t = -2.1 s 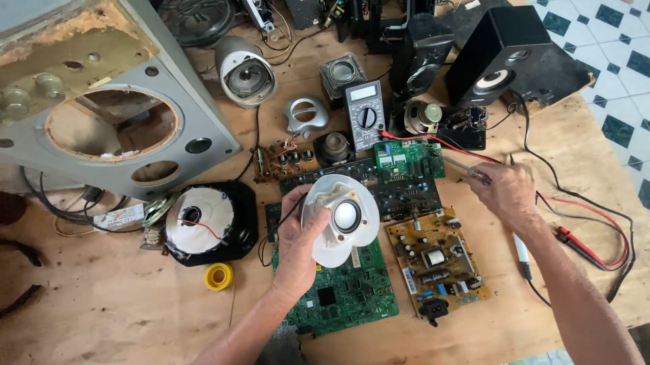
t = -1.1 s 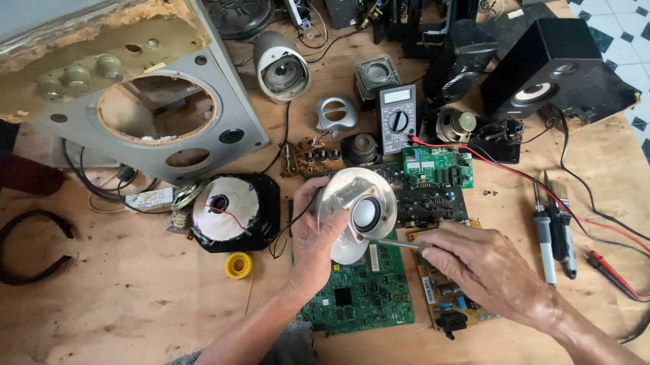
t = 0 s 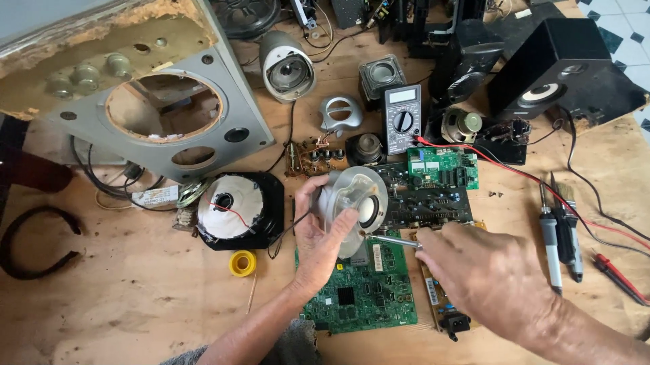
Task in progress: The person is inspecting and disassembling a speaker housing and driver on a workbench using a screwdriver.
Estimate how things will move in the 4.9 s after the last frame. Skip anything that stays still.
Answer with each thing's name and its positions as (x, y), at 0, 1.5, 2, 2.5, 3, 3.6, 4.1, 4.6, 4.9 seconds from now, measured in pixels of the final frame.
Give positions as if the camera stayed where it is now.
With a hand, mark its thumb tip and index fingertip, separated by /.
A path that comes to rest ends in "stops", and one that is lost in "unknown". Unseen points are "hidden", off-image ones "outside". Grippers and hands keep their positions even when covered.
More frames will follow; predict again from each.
small silver speaker housing with driver: (354, 208) (353, 200) (345, 196) (348, 195) (352, 198) (355, 204) stops
clear plastic speaker faceplate: (357, 210) (354, 203) (344, 200) (348, 200) (352, 201) (354, 207) stops
slim clear-handled screwdriver: (402, 241) (373, 218) (359, 212) (352, 225) (351, 249) (352, 261) (351, 268) (347, 262) (349, 259)
left hand: (355, 214)/(330, 183) (349, 200)/(318, 182) (340, 198)/(306, 184) (339, 193)/(316, 180) (337, 191)/(325, 177) (342, 192)/(337, 175) (347, 198)/(345, 176) (343, 193)/(340, 176) (343, 193)/(340, 176)
right hand: (420, 251)/(423, 239) (366, 221)/(379, 224) (362, 212)/(370, 216) (358, 223)/(366, 219) (351, 223)/(360, 222) (358, 228)/(353, 222) (349, 230)/(359, 232) (353, 226)/(351, 225) (355, 226)/(351, 223)

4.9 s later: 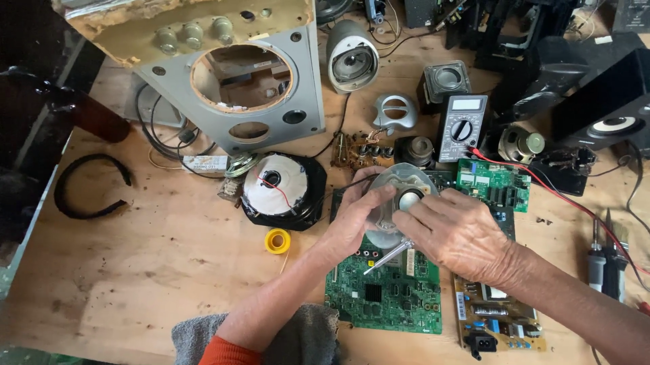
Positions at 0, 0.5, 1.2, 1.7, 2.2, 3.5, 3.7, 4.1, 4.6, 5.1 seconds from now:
slim clear-handled screwdriver: (392, 254) (393, 256) (392, 256) (392, 264) (396, 264) (563, 192) (502, 211) (471, 225) (472, 235) (467, 235)
left hand: (398, 189)/(392, 172) (398, 191)/(394, 174) (399, 192)/(395, 175) (400, 193)/(397, 177) (399, 194)/(398, 178) (390, 190)/(388, 174) (397, 191)/(391, 173) (396, 192)/(383, 163) (407, 203)/(388, 161) (407, 205)/(384, 161)
right hand: (404, 223)/(400, 220) (410, 229)/(401, 222) (409, 234)/(404, 223) (406, 223)/(405, 227) (405, 231)/(408, 228) (550, 208)/(547, 203) (497, 220)/(491, 220) (496, 233)/(477, 238) (497, 232)/(479, 247) (493, 237)/(478, 262)

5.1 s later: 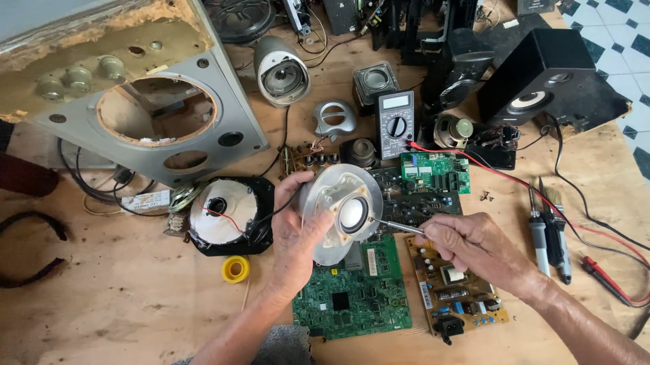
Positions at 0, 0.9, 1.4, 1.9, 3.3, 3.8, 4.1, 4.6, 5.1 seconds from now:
small silver speaker housing with driver: (347, 213) (340, 204) (346, 209) (354, 210) (352, 205) (353, 204) stops
clear plastic speaker faceplate: (343, 214) (348, 209) (351, 212) (354, 214) (352, 209) stops
slim clear-handled screwdriver: (410, 229) (407, 225) (403, 218) hidden (368, 241) (369, 244) (378, 253) (376, 234) (376, 236)
left hand: (338, 215)/(314, 173) (346, 217)/(312, 181) (336, 211)/(316, 182) (330, 203)/(323, 183) (338, 192)/(330, 182) (335, 192)/(330, 185) (336, 189)/(338, 191) (336, 189)/(331, 184) (340, 192)/(334, 185)
right hand: (433, 227)/(426, 252) (425, 220)/(427, 253) (447, 210)/(432, 213) (439, 198)/(429, 203) (381, 215)/(381, 217) (375, 215)/(379, 219) (376, 217)/(384, 223) (378, 210)/(385, 216) (380, 217)/(386, 217)

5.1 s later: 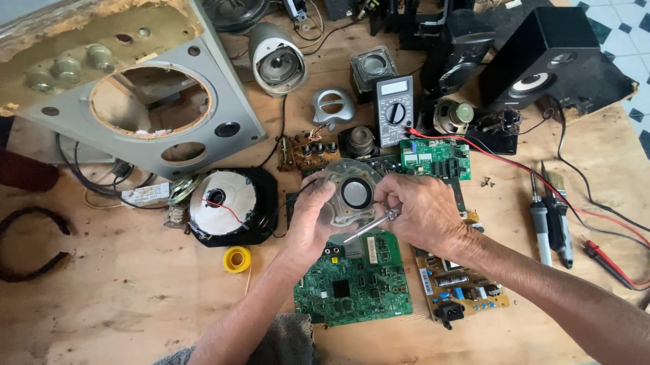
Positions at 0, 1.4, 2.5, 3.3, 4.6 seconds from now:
small silver speaker housing with driver: (354, 194) (369, 189) (375, 167) (370, 167) (390, 191)
clear plastic speaker faceplate: (352, 198) (367, 193) (374, 170) (368, 170) (390, 194)
slim clear-handled screwdriver: (374, 224) (438, 149) (484, 159) (480, 160) (460, 180)
left hand: (336, 181)/(330, 175) (351, 175)/(344, 162) (357, 155)/(348, 133) (345, 152)/(342, 140) (365, 167)/(368, 184)
right hand: (377, 206)/(383, 206) (450, 182)/(430, 171) (497, 152)/(481, 156) (490, 152)/(477, 156) (458, 181)/(454, 178)

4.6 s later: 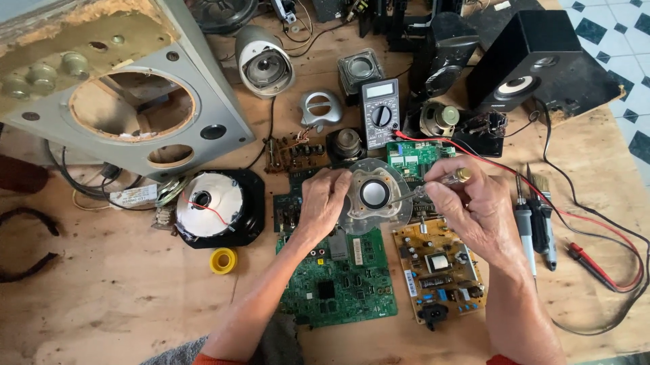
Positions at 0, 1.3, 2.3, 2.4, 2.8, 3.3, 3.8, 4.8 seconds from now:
slim clear-handled screwdriver: (437, 185) (446, 185) (447, 186) (448, 185) (439, 200) (436, 201) stops
left hand: (348, 170)/(352, 186) (386, 210)/(385, 203) (389, 206)/(390, 205) (389, 207)/(390, 205) (388, 205)/(390, 203) stops
right hand: (435, 185)/(431, 182) (440, 178)/(435, 183) (438, 178)/(440, 177) (439, 179)/(442, 177) (422, 204)/(435, 194) (428, 208)/(438, 187) (428, 204)/(434, 189) (409, 203)/(436, 183)

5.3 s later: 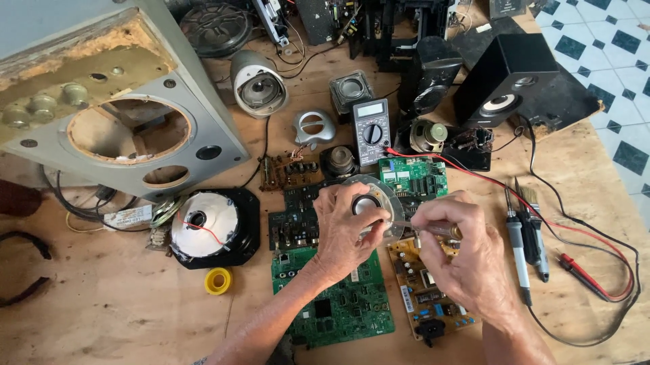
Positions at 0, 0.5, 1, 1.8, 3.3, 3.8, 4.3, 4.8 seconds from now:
left hand: (383, 218)/(385, 219) (384, 216)/(385, 217) (384, 217)/(386, 217) (384, 216)/(383, 224) (375, 274)/(374, 193) (360, 255)/(369, 190) (360, 240)/(359, 188) (364, 226)/(358, 172)
right hand: (428, 231)/(428, 213) (418, 225)/(421, 210) (417, 227)/(419, 213) (416, 219)/(431, 208) (481, 204)/(479, 208) (467, 196)/(478, 192) (414, 214)/(413, 194) (406, 200)/(397, 183)

